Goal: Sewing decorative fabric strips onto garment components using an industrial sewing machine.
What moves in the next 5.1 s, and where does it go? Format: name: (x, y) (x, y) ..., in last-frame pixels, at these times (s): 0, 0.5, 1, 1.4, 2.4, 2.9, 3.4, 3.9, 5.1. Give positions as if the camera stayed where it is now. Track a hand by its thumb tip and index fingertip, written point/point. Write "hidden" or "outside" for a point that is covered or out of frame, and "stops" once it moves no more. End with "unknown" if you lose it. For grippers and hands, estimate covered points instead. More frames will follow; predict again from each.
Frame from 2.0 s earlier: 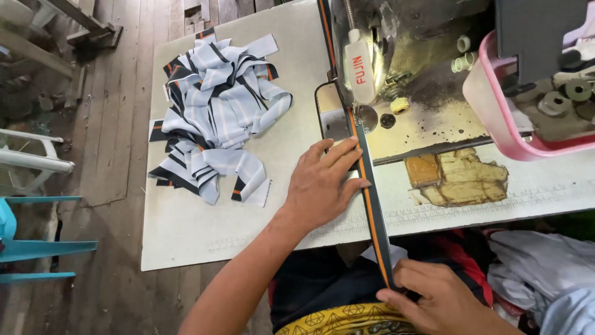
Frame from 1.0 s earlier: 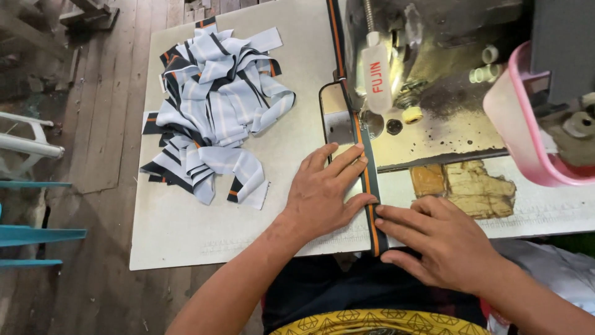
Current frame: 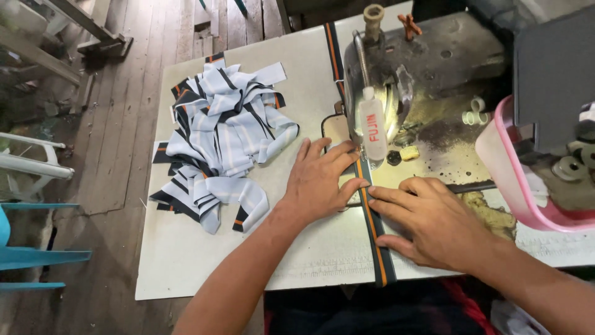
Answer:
dark fabric strip with orange stripe: (364, 186) (364, 186) (365, 188) (367, 211) (367, 204) (366, 199) (362, 190) (362, 180) (363, 168)
left hand: (365, 182)/(357, 157) (361, 167)/(355, 146) (358, 171)/(354, 153) (366, 204)/(360, 180) (374, 230)/(361, 187) (372, 236)/(362, 189) (372, 237)/(361, 199) (366, 206)/(358, 170) (329, 132)/(357, 101)
right hand: (376, 244)/(369, 204) (376, 225)/(369, 188) (399, 301)/(404, 267) outside (376, 326)/(394, 328) (383, 278)/(375, 243) (375, 285)/(371, 249) (369, 256)/(366, 219) outside/(408, 334)

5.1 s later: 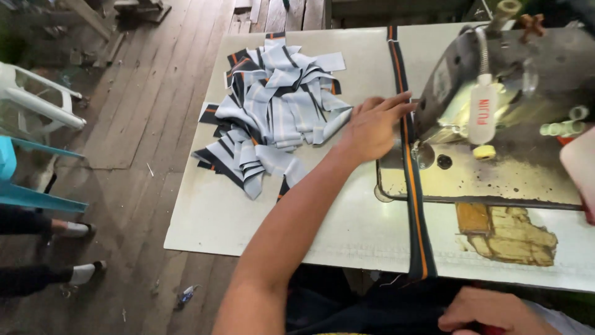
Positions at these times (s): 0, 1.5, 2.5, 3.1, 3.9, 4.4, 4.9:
dark fabric strip with orange stripe: (411, 167) (417, 193) (412, 190) (410, 190) (418, 167) (417, 164) (417, 161)
left hand: (385, 127)/(420, 103) (391, 156)/(402, 135) (419, 195)/(416, 176) (421, 226)/(420, 188) (420, 225)/(417, 186) (424, 229)/(417, 193) (420, 221)/(415, 187)
right hand: (452, 330)/(440, 328) (415, 330)/(427, 328) (406, 316)/(411, 323) (400, 315)/(403, 318) (422, 259)/(421, 239) (421, 265)/(421, 238) (419, 260)/(420, 230)

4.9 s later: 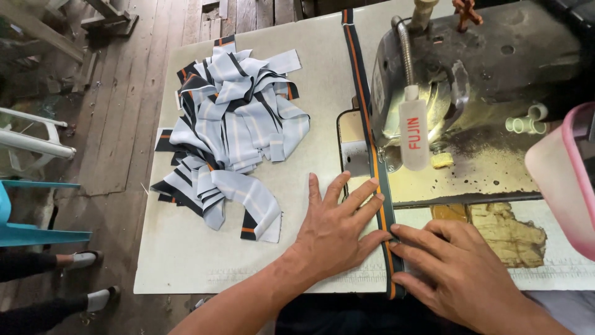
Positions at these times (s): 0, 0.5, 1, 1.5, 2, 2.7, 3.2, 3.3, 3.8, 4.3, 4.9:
dark fabric strip with orange stripe: (379, 167) (381, 170) (378, 166) (381, 171) (384, 196) (382, 202) (382, 193) (383, 194) (380, 185) (378, 179) (378, 173)
left hand: (390, 235)/(380, 198) (382, 189)/(377, 158) (382, 180)/(377, 150) (373, 167)/(375, 141) (349, 196)/(353, 169) (385, 236)/(381, 205) (387, 242)/(380, 207) (387, 241)/(381, 207) (387, 241)/(381, 206) (386, 239)/(381, 207) (388, 235)/(383, 203)
right hand: (392, 278)/(389, 246) (389, 234)/(386, 202) (390, 228)/(386, 197) unknown

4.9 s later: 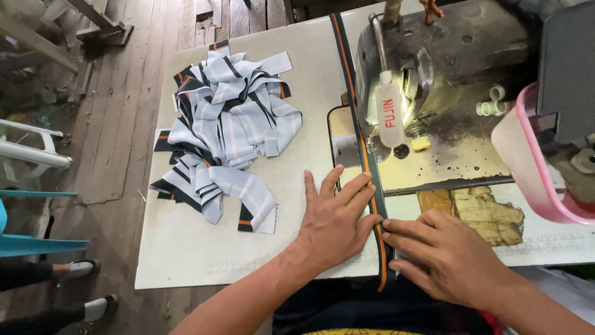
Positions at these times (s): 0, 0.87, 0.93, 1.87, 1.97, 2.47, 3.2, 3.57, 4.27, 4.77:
dark fabric strip with orange stripe: (367, 160) (367, 160) (367, 157) (367, 157) (367, 158) (366, 160) (365, 150) (366, 149) (359, 128) (353, 112)
left hand: (378, 218)/(373, 189) (370, 169)/(368, 147) (369, 166)/(368, 143) (371, 213)/(370, 185) (373, 215)/(370, 186) (371, 215)/(368, 185) (376, 223)/(370, 188) (375, 224)/(369, 190) (371, 180)/(364, 150) (367, 165)/(363, 140)
right hand: (388, 265)/(383, 238) (383, 232)/(376, 191) (382, 225)/(375, 185) (393, 272)/(386, 248) (391, 275)/(384, 250) (389, 284)/(377, 248) (392, 293)/(378, 255) (392, 294)/(379, 255) (392, 254)/(376, 208) (392, 221)/(373, 190)

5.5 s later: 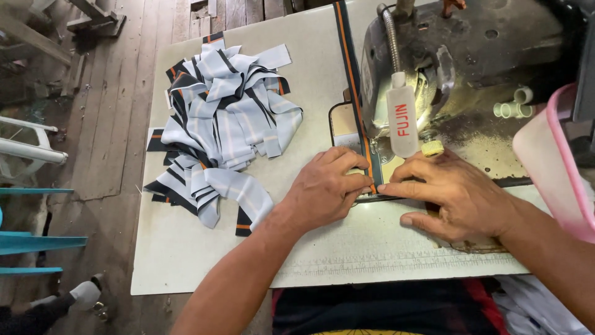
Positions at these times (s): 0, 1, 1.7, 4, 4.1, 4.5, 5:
dark fabric strip with orange stripe: (357, 107) (358, 103) (354, 80) stops
dark orange-striped fabric strip with pale backing: hidden hidden hidden (362, 279) (353, 273) (349, 301) (392, 313)
left hand: (365, 183)/(370, 183) (352, 195)/(372, 194) (342, 167)/(369, 162) unknown
right hand: (403, 219)/(383, 191) (403, 221)/(384, 193) (394, 200)/(377, 158) (395, 279)/(380, 264) (395, 286)/(382, 275) (382, 333)/(365, 327) (440, 325)/(389, 309)

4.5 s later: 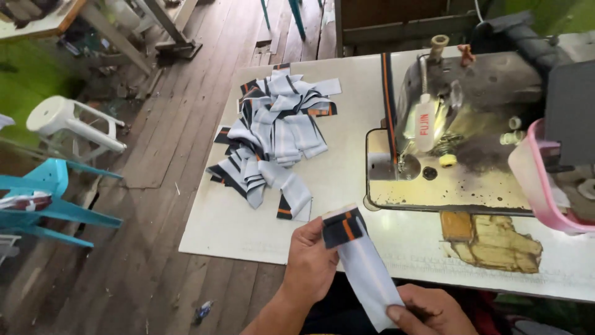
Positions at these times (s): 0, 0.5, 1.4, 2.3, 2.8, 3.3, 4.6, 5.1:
dark orange-striped fabric strip with pale backing: (364, 270) (399, 273) (406, 275) (419, 283) (422, 256) (424, 237) (420, 244) (413, 237)
left hand: (347, 231)/(351, 213) (392, 267)/(399, 239) (411, 280)/(404, 277) (423, 282)/(411, 278) (425, 232)/(425, 229) (425, 206)/(418, 195) (428, 204)/(433, 188) (408, 185)/(412, 177)
right hand: (388, 309)/(373, 305) (435, 276)/(397, 273) (418, 278)/(406, 278) (435, 269)/(405, 243) (405, 266)/(400, 247) (409, 252)/(401, 239) (404, 246)/(397, 247) (406, 244)/(395, 244)

